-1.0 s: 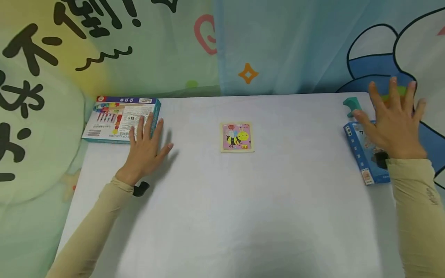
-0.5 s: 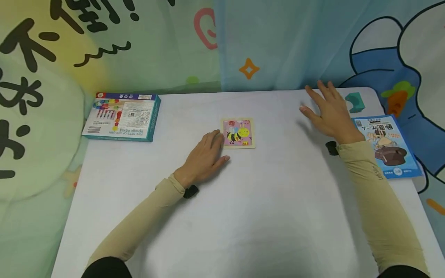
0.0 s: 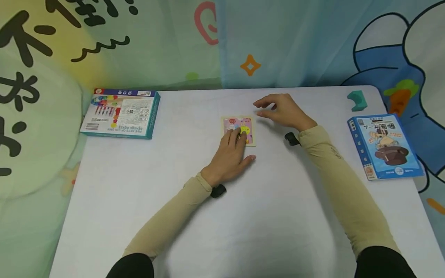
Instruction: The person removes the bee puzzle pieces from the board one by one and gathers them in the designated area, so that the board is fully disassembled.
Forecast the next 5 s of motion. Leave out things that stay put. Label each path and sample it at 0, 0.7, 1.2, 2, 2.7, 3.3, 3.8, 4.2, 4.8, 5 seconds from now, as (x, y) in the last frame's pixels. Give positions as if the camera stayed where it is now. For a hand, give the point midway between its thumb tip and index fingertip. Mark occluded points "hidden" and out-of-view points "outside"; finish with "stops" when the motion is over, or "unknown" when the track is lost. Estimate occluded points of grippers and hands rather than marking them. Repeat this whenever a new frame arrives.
pink corner puzzle piece with red spot: (230, 121) (229, 122) (230, 122) (229, 122) (229, 121) (229, 121) (229, 121) (230, 120) (235, 115) (244, 111)
right hand: (261, 111) (237, 119) (233, 122) (233, 122) (233, 122) (233, 122) (233, 122) (234, 121) (243, 116) (249, 112)

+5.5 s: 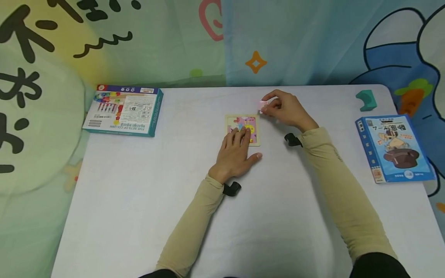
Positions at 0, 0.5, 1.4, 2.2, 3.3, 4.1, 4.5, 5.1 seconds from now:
pink corner puzzle piece with red spot: (264, 105) (272, 106) (273, 114) stops
right hand: (267, 106) (277, 107) (278, 113) (278, 113) (273, 108) (241, 119) (242, 123) (242, 123)

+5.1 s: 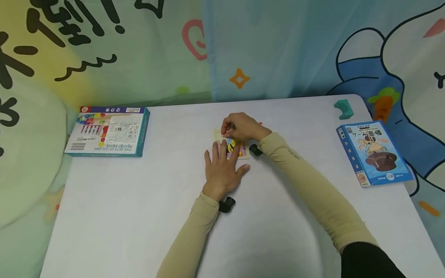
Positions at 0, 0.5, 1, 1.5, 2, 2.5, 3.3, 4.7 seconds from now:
pink edge puzzle piece with red marks: (228, 133) (229, 133) (233, 127) (256, 118) (272, 122) (272, 124) (272, 125) hidden
right hand: (230, 135) (231, 134) (239, 128) (262, 119) (278, 120) (279, 123) (279, 125) (244, 137)

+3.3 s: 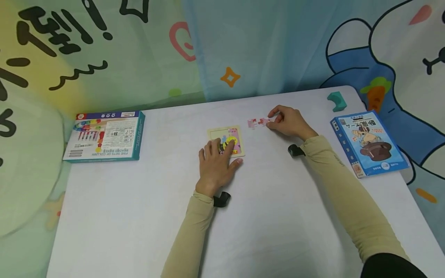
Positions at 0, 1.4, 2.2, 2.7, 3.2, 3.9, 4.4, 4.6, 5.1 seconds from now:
pink corner puzzle piece with yellow tab: (234, 133) (234, 133) (234, 134) (235, 133) (234, 132) (235, 129) (249, 115) (256, 112) (276, 112)
right hand: (273, 121) (238, 135) (238, 135) (238, 135) (237, 134) (239, 129) (252, 114) (261, 112) (282, 111)

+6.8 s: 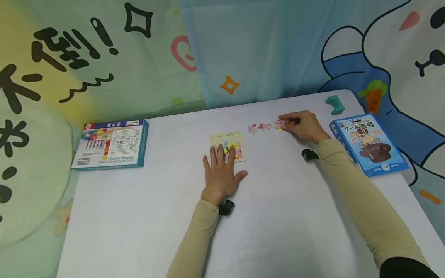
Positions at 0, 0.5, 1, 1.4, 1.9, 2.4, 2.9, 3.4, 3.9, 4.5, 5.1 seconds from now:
right hand: (286, 123) (286, 122) (286, 122) (285, 122) (282, 116) (239, 129) (222, 144) stops

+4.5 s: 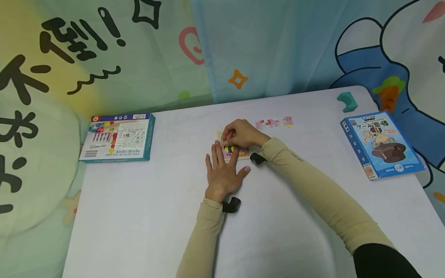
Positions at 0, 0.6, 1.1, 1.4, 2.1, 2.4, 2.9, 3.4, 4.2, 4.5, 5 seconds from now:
pink puzzle piece with bee tail: (225, 144) (225, 144) (227, 145) (228, 144) (250, 129) (261, 133) (263, 140) stops
right hand: (229, 143) (228, 144) (230, 145) (231, 140) (255, 126) (266, 130) (270, 137) (271, 139) (270, 141) (270, 140) (261, 132)

